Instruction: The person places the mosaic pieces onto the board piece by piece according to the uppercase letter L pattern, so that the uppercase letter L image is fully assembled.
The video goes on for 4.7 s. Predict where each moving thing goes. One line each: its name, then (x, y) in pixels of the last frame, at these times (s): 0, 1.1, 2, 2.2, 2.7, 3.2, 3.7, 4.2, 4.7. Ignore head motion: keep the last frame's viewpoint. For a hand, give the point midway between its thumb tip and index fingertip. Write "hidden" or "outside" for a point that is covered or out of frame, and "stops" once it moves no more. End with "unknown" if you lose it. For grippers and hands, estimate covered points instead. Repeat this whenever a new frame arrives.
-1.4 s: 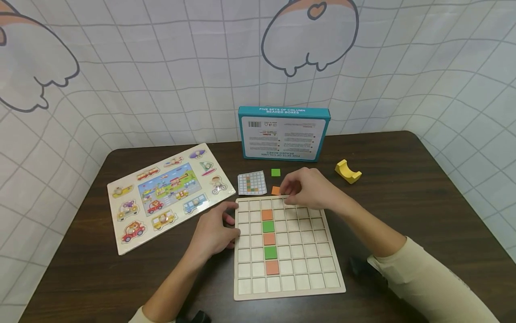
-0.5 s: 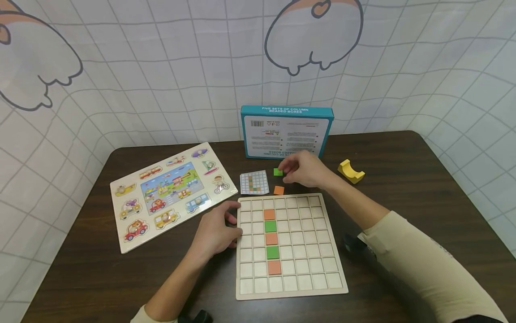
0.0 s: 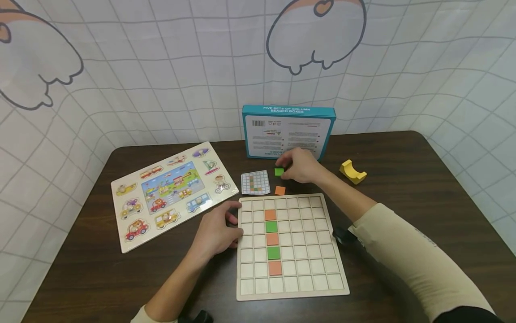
green square mosaic tile: (279, 171) (278, 174) (281, 173) (282, 174) (281, 179) (281, 182) (281, 189) (282, 197) (281, 205)
right hand: (278, 171) (277, 174) (279, 173) (280, 175) (280, 179) (279, 183) (280, 190) (280, 198) (280, 205)

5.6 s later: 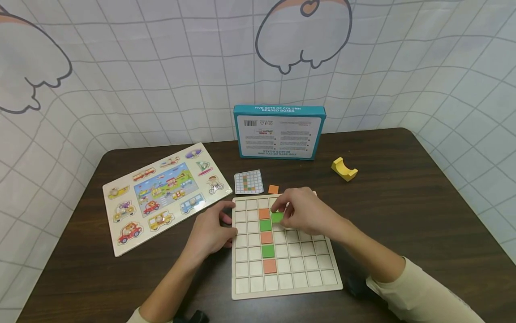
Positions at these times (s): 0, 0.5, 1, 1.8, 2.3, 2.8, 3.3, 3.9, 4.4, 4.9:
green square mosaic tile: (277, 217) (279, 229) (281, 240) (282, 251) (285, 259) (286, 264) stops
right hand: (277, 216) (280, 226) (280, 237) (282, 249) (286, 257) stops

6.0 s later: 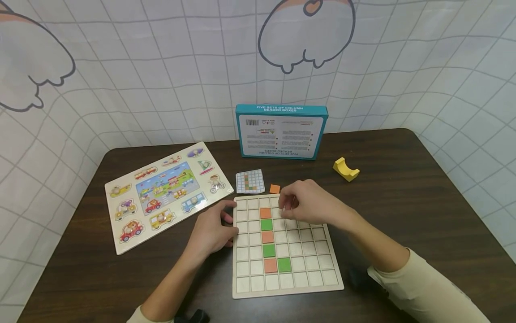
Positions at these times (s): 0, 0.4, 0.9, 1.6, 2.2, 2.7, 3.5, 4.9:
right hand: (281, 212) (278, 196) (274, 188) (271, 186) (271, 187) (271, 187) (274, 185) (277, 197)

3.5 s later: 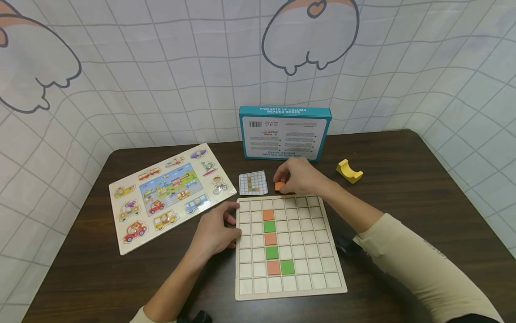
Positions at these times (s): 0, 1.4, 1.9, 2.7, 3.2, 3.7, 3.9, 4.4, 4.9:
orange square mosaic tile: (280, 186) (284, 197) (286, 204) (291, 213) (293, 218) (295, 225) (296, 229) (299, 237) (301, 244)
right hand: (277, 186) (280, 198) (283, 204) (289, 212) (291, 217) (292, 225) (294, 227) (298, 235) (299, 242)

